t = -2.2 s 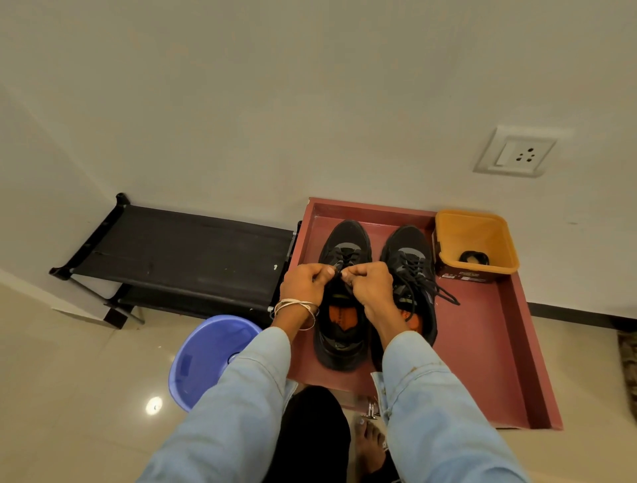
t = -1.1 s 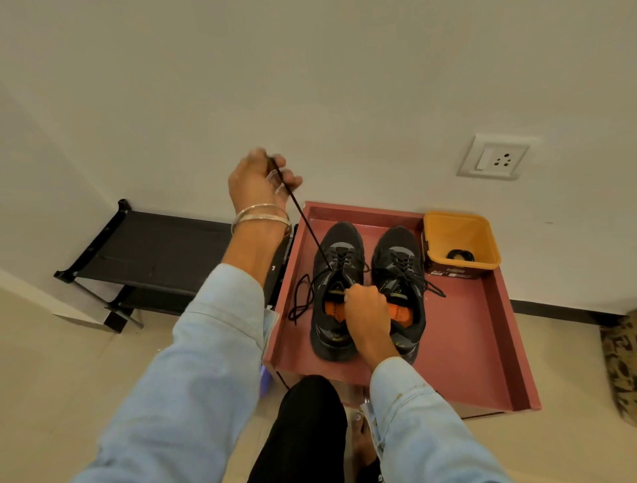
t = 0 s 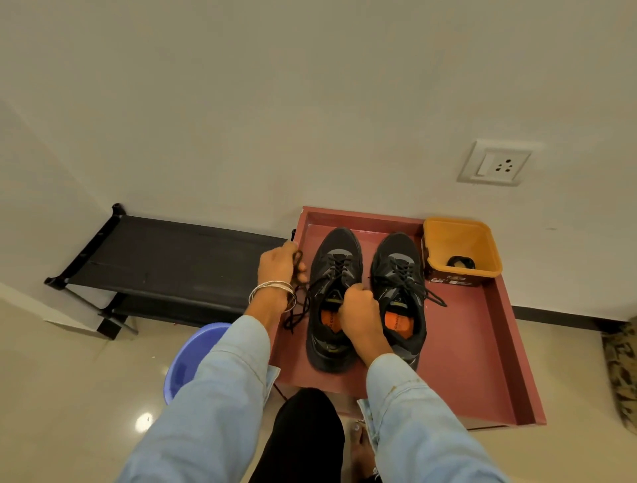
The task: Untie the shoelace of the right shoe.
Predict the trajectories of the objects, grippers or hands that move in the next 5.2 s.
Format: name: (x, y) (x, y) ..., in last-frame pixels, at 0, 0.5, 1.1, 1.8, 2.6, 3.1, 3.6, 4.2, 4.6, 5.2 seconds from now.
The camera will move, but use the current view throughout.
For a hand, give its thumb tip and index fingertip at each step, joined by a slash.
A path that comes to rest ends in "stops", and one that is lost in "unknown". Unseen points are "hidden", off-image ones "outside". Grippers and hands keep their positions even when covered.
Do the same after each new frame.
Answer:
black shoelace: (326, 274) (333, 272) (335, 269) (328, 263) (340, 269) (345, 267) (345, 267) (345, 266) (344, 266) (358, 270)
left hand: (296, 249)/(300, 259) (309, 274)/(307, 275) (312, 261)/(316, 267) (311, 214)/(310, 189) (344, 251)/(348, 237) (339, 265)/(339, 267) (341, 275)/(339, 279) (344, 275)/(342, 279) (349, 280)/(345, 276) (330, 298)/(316, 286)
right hand: (351, 301)/(361, 290) (351, 302)/(363, 289) (352, 300)/(364, 289) (356, 251)/(344, 259) (348, 241)/(345, 245) (344, 279)/(356, 272) (355, 288)/(353, 291) (358, 282)/(364, 300) (354, 271)/(361, 282) (482, 161)/(467, 159)

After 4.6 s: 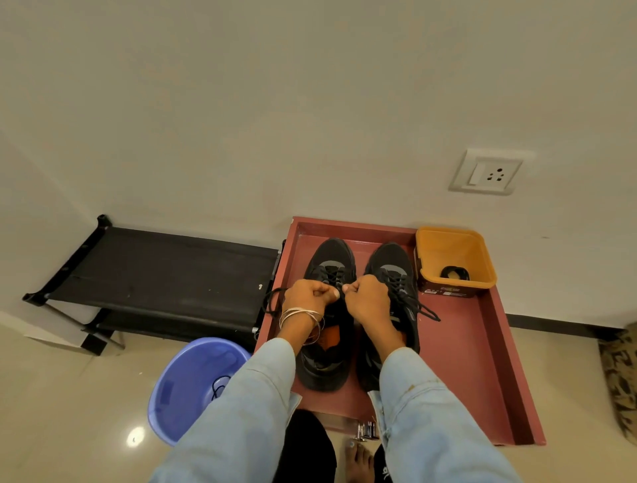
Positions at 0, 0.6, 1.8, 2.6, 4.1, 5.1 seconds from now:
black shoelace: (334, 279) (344, 288) (333, 282) (324, 280) stops
left hand: (339, 294)/(335, 289) (320, 313)/(305, 301) (326, 301)/(312, 288) (312, 291)/(312, 289) (293, 282)/(300, 286) (311, 296)/(309, 302)
right hand: (345, 284)/(352, 296) (471, 174)/(455, 172) (371, 277)/(366, 290) (326, 292)/(325, 295) (329, 308)/(334, 303) (341, 315)/(346, 311)

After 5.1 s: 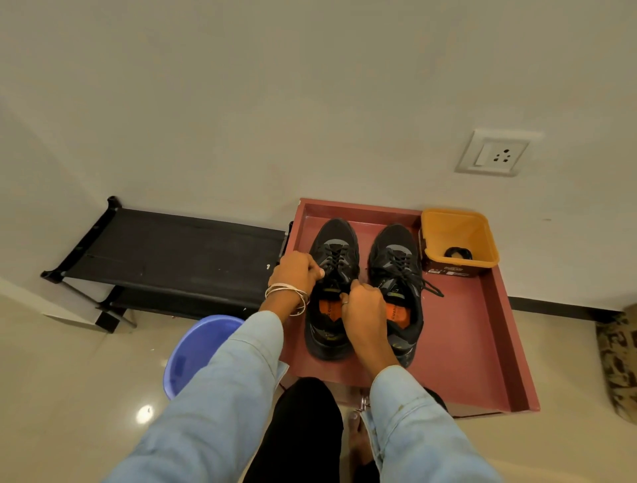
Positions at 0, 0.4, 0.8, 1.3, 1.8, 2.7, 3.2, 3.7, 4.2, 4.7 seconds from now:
black shoelace: (332, 261) (321, 263) (330, 263) (328, 263) (327, 263) (335, 269) (338, 261) (340, 261) (339, 260) (358, 269)
left hand: (320, 272)/(317, 279) (285, 228)/(291, 227) (311, 276)/(315, 272) (316, 230)/(321, 233) (302, 227)/(297, 205) (336, 262)/(338, 258) (336, 271)/(337, 274) (339, 273)/(337, 274) (341, 282)/(337, 271) (329, 287)/(310, 273)
right hand: (348, 291)/(352, 288) (353, 293)/(353, 291) (352, 292)/(354, 289) (345, 282)/(349, 277) (378, 254)/(368, 258) (340, 254)/(341, 266) (348, 278)/(349, 280) (348, 278)/(348, 276) (354, 269)/(353, 285) (459, 161)/(450, 162)

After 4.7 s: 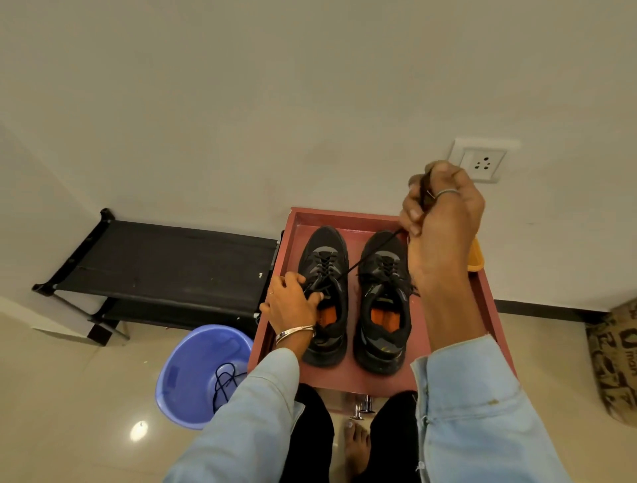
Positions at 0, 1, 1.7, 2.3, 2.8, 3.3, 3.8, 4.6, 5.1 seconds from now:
black shoelace: (341, 274) (327, 269) (325, 266) (325, 267) (324, 272) (323, 270) stops
left hand: (318, 293)/(300, 280) (320, 284)/(310, 271) (317, 270)/(320, 270) (305, 265)/(312, 264) (314, 269)/(321, 267) (307, 266)/(312, 267) (315, 265)/(321, 263) (316, 261)/(320, 258) (308, 258)/(313, 258)
right hand: (433, 169)/(423, 171) (341, 306)/(341, 323) (334, 273)/(327, 271) (344, 270)/(338, 270) (335, 270)/(328, 269) (338, 269)/(334, 273) (334, 265)/(328, 264) (336, 260)/(328, 258) (342, 260)/(335, 261)

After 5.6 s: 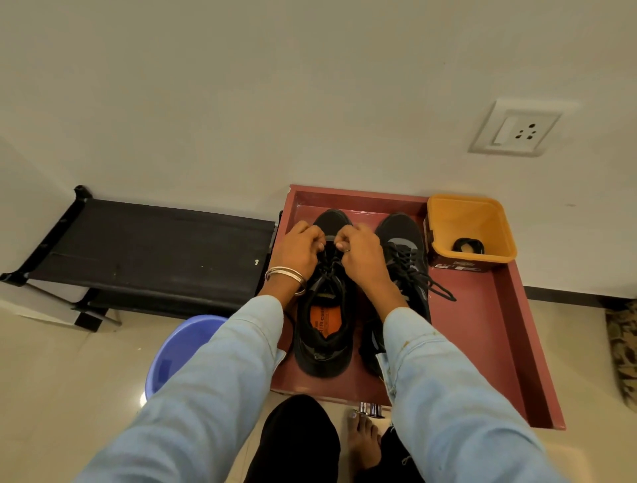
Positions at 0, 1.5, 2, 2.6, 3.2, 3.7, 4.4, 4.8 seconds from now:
black shoelace: (329, 259) (328, 262) (328, 266) (328, 269) (324, 238) (327, 210) (335, 193) (334, 194)
left hand: (314, 241)/(320, 243) (313, 273)/(304, 279) (311, 296)/(304, 279) (292, 238)/(312, 232) (325, 147)/(317, 157) (329, 63)/(320, 77) (351, 64)/(345, 46) (350, 49)/outside
right hand: (352, 245)/(340, 246) (346, 279)/(352, 275) (334, 299)/(361, 300) (364, 237)/(340, 230) (322, 137)/(327, 132) (334, 75)/(341, 78) (367, 36)/(367, 39) (350, 31)/(353, 27)

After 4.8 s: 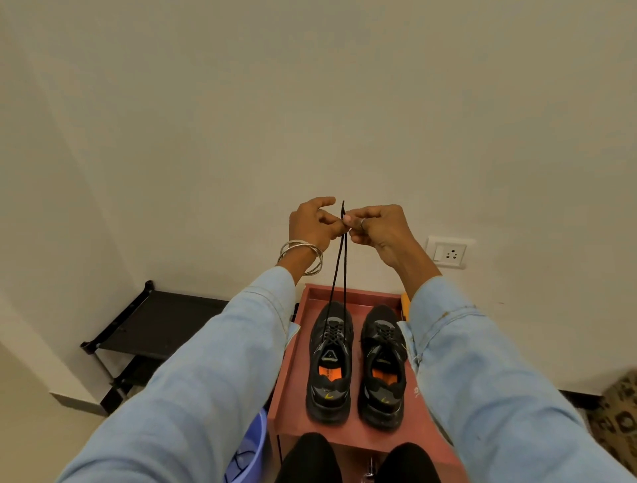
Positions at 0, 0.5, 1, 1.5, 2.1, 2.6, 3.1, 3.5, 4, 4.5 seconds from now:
black shoelace: (339, 277) (336, 279) (330, 298) (335, 293) (334, 301) (332, 296) (332, 306) (332, 309) (332, 306) (331, 322)
left hand: (345, 224)/(334, 201) (340, 225)/(338, 211) (334, 252)/(336, 254) (349, 255)/(345, 253) (320, 267)/(322, 259) (330, 261)/(334, 273) (331, 261)/(330, 268) (333, 267)/(334, 270) (333, 265)/(329, 281) (275, 304)/(278, 312)
right hand: (345, 220)/(346, 218) (336, 246)/(339, 243) (357, 250)/(360, 251) (360, 252)/(356, 247) (343, 264)/(344, 265) (332, 257)/(333, 255) (332, 277)/(343, 257) (349, 286)/(337, 290) (338, 271)/(335, 262) (381, 312)/(375, 313)

